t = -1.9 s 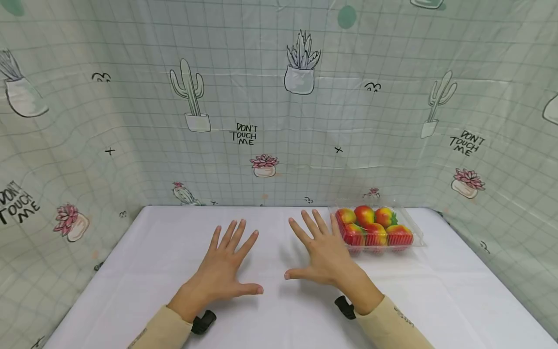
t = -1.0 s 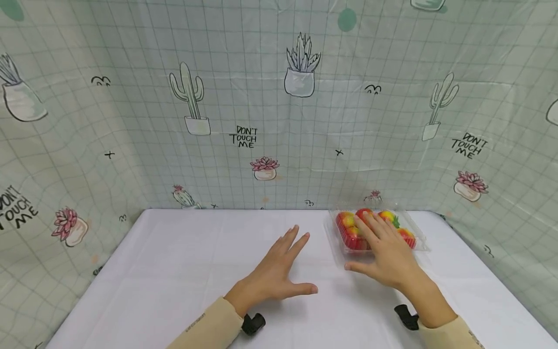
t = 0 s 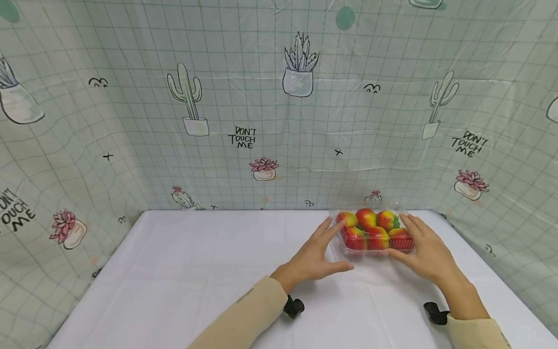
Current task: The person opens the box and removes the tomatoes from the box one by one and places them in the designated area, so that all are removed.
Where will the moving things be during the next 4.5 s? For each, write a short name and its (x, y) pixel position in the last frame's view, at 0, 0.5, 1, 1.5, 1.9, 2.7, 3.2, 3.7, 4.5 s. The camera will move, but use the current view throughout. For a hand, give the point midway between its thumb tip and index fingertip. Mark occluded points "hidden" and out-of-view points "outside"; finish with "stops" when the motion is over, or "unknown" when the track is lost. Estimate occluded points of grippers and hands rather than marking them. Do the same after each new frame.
clear plastic clamshell box of tomatoes: (375, 230) (375, 230) (376, 231) (375, 231) (373, 230) (356, 232) (345, 233) (336, 236) (323, 239)
left hand: (349, 241) (357, 235) (355, 236) (355, 238) (352, 237) (334, 239) (324, 241) (314, 244) (299, 248)
right hand: (393, 231) (401, 231) stops

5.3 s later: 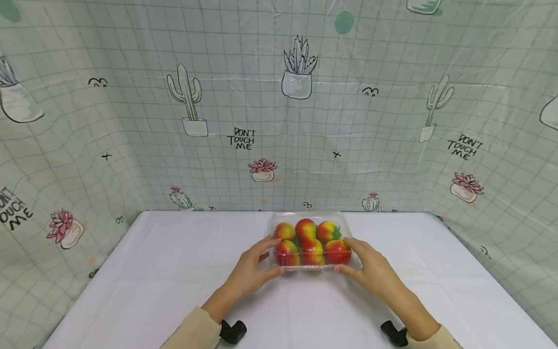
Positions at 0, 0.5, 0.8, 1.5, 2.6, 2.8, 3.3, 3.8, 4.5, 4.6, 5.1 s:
clear plastic clamshell box of tomatoes: (310, 242) (303, 246) (301, 247) (295, 251) (289, 255) stops
left hand: (284, 254) (277, 258) (274, 259) (266, 264) (259, 269) (259, 269) (256, 265) stops
right hand: (340, 251) (334, 254) (332, 256) (326, 261) (323, 266) (323, 266) (322, 267) (305, 268) (268, 274) (264, 275) (255, 271)

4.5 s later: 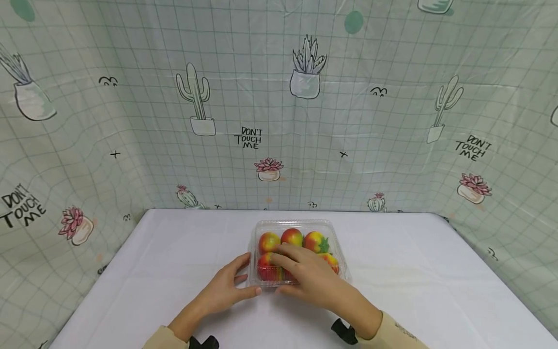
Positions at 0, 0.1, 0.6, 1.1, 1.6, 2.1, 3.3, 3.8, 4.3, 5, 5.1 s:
right hand: (275, 273) (271, 274) (262, 270) stops

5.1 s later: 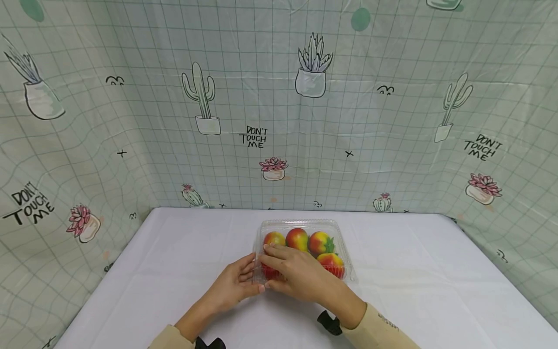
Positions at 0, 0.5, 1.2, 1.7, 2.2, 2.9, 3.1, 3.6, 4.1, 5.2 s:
left hand: (263, 266) (262, 265) (262, 264) (262, 261) (279, 263) (312, 274) (320, 274) (335, 273) (344, 273) (345, 267)
right hand: (265, 270) (265, 269) (269, 266) (276, 263) (302, 260) (330, 265) (337, 265) (354, 268) (362, 270) (349, 270)

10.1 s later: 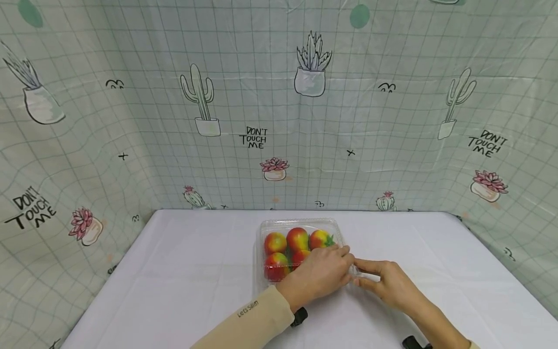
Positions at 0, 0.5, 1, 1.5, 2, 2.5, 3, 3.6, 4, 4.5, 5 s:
left hand: (353, 267) (354, 265) (350, 259) (340, 267) (311, 267) (292, 270) (282, 265) (277, 264) (277, 263) stops

